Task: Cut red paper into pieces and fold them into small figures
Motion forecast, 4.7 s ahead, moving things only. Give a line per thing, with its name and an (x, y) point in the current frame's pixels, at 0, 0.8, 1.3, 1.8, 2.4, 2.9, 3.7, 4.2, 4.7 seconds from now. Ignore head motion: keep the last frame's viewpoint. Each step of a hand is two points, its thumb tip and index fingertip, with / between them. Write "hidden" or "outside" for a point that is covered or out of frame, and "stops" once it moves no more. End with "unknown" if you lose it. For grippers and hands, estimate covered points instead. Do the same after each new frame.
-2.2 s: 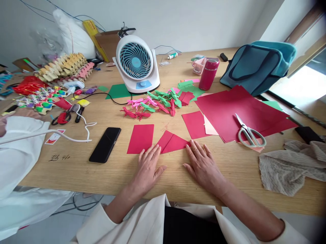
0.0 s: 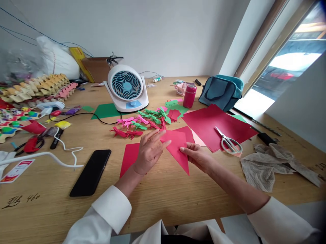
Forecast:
folded red paper triangle: (177, 148) (171, 145) (171, 144) (170, 144) (161, 138) (156, 139) (153, 137) (154, 129) (155, 130)
white-handled scissors: (227, 142) (227, 142) (227, 142) (227, 142) (227, 142) (225, 139) (191, 143) (183, 157) (183, 157)
left hand: (162, 145)/(169, 141) (166, 146)/(159, 152) (168, 150)/(162, 155) (157, 140)/(154, 145) (154, 141)/(150, 143) (150, 140)/(147, 142) (150, 138)/(150, 132) (153, 132)/(152, 123) (152, 132)/(152, 123)
right hand: (181, 148)/(178, 150) (168, 157)/(170, 157) (168, 156)/(172, 159) (167, 159)/(170, 161) (172, 153)/(173, 156) (224, 139)/(231, 140) (187, 148)/(188, 149) (180, 159)/(180, 165) (179, 159)/(179, 165)

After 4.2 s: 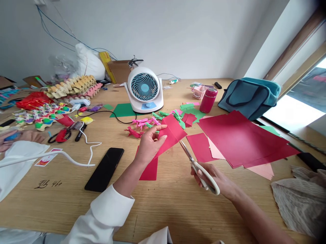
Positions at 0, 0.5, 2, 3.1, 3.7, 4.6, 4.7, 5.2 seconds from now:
folded red paper triangle: (169, 134) (169, 134) (174, 145) (176, 147) (176, 149) (178, 152) stops
left hand: (167, 137)/(167, 126) (166, 136)/(167, 127) (173, 142)/(174, 134) (175, 143)/(176, 134) (177, 145)/(177, 136) (180, 147)/(178, 143) stops

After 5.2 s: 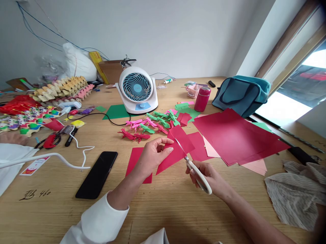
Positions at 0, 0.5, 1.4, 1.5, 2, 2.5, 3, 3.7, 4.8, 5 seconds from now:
folded red paper triangle: (173, 155) (175, 159) (173, 161) (173, 161) (175, 165) (176, 167) (176, 167) (176, 167) (174, 153) (177, 152)
white-handled scissors: (193, 167) (194, 168) (193, 170) (193, 170) (194, 171) (194, 171) (195, 171) (193, 168) (226, 146) (228, 146)
narrow red paper strip: (183, 139) (184, 142) (184, 144) (184, 144) (186, 146) (186, 147) (186, 148) (203, 163) stops
left hand: (173, 149)/(173, 144) (176, 152)/(176, 148) (171, 146)/(172, 145) (171, 147)/(172, 145) (174, 149)/(175, 148) (175, 151)/(176, 150) (175, 151)/(176, 149) (175, 152)/(176, 150) (170, 144)/(164, 133) (174, 146)/(168, 142)
right hand: (187, 170)/(188, 175) (188, 169)/(188, 175) (187, 172)/(189, 178) (186, 172)/(188, 177) (185, 172)/(189, 177) (184, 173)/(191, 179) (185, 171)/(192, 179) (185, 171)/(193, 178) (228, 150)/(231, 151) (222, 147)/(223, 146)

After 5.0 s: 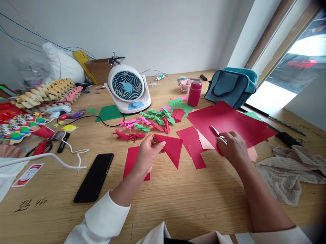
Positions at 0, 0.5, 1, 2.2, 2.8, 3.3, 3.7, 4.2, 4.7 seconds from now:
folded red paper triangle: (172, 148) (181, 149) (180, 150) (164, 150) (164, 146) (165, 148) (166, 149) (164, 151) (162, 151)
narrow red paper strip: (197, 156) hidden hidden (196, 157) (198, 156) (199, 153) (198, 153) (196, 157) (143, 175)
left hand: (167, 142)/(162, 138) (183, 155)/(180, 157) (175, 147)/(170, 151) (157, 140)/(153, 134) (173, 160)/(176, 150) (170, 156)/(171, 148) (167, 154)/(169, 150) (165, 154)/(168, 151) (132, 140)/(138, 139)
right hand: (215, 138)/(215, 138) (182, 159)/(183, 162) (181, 160)/(180, 165) (195, 159)/(196, 148) (202, 161)/(197, 151) (202, 162)/(207, 159) (203, 162)/(204, 158) (197, 163)/(195, 165) (152, 173)/(152, 163)

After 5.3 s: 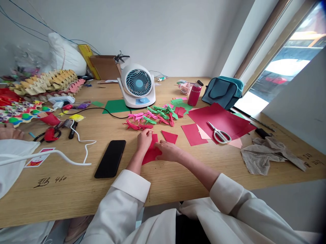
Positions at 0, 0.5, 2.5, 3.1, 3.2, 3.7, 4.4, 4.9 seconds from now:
red paper rectangle: (194, 134) (194, 134) (194, 134) (194, 134) (194, 134) (192, 137) (193, 137) (193, 142)
narrow red paper strip: (154, 154) (164, 153) hidden hidden hidden hidden hidden hidden
left hand: (150, 132)/(154, 132) (152, 133)/(154, 133) (149, 141)/(146, 134) (158, 138)/(159, 135) (160, 143)/(162, 138) (160, 140)/(162, 138) (157, 144)/(162, 139) (156, 136)/(156, 139)
right hand: (157, 159)/(155, 150) (172, 154)/(171, 152) (201, 146)/(196, 138) (192, 148)/(189, 142) (192, 148)/(189, 142) (197, 144)/(193, 145) (192, 147)/(189, 146) (191, 140)/(189, 131)

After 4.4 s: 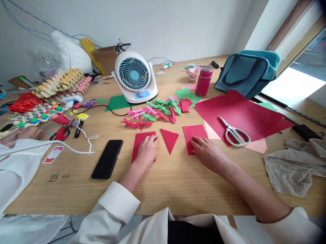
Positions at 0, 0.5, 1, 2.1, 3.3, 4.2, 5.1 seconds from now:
red paper rectangle: (195, 138) (196, 143) (195, 143) (190, 144) (177, 139) (173, 135) (178, 137)
left hand: (154, 144)/(160, 139) (152, 137)/(153, 139) (157, 138)/(159, 141) (194, 163)/(197, 150) (172, 137)/(172, 134) (165, 134)/(167, 133) (161, 133)/(159, 127)
right hand: (194, 150)/(191, 147) (194, 140)/(193, 129) (191, 136)/(196, 130) (196, 137)/(196, 133) (198, 147)/(187, 145) (190, 147)/(183, 143) (194, 143)/(189, 142)

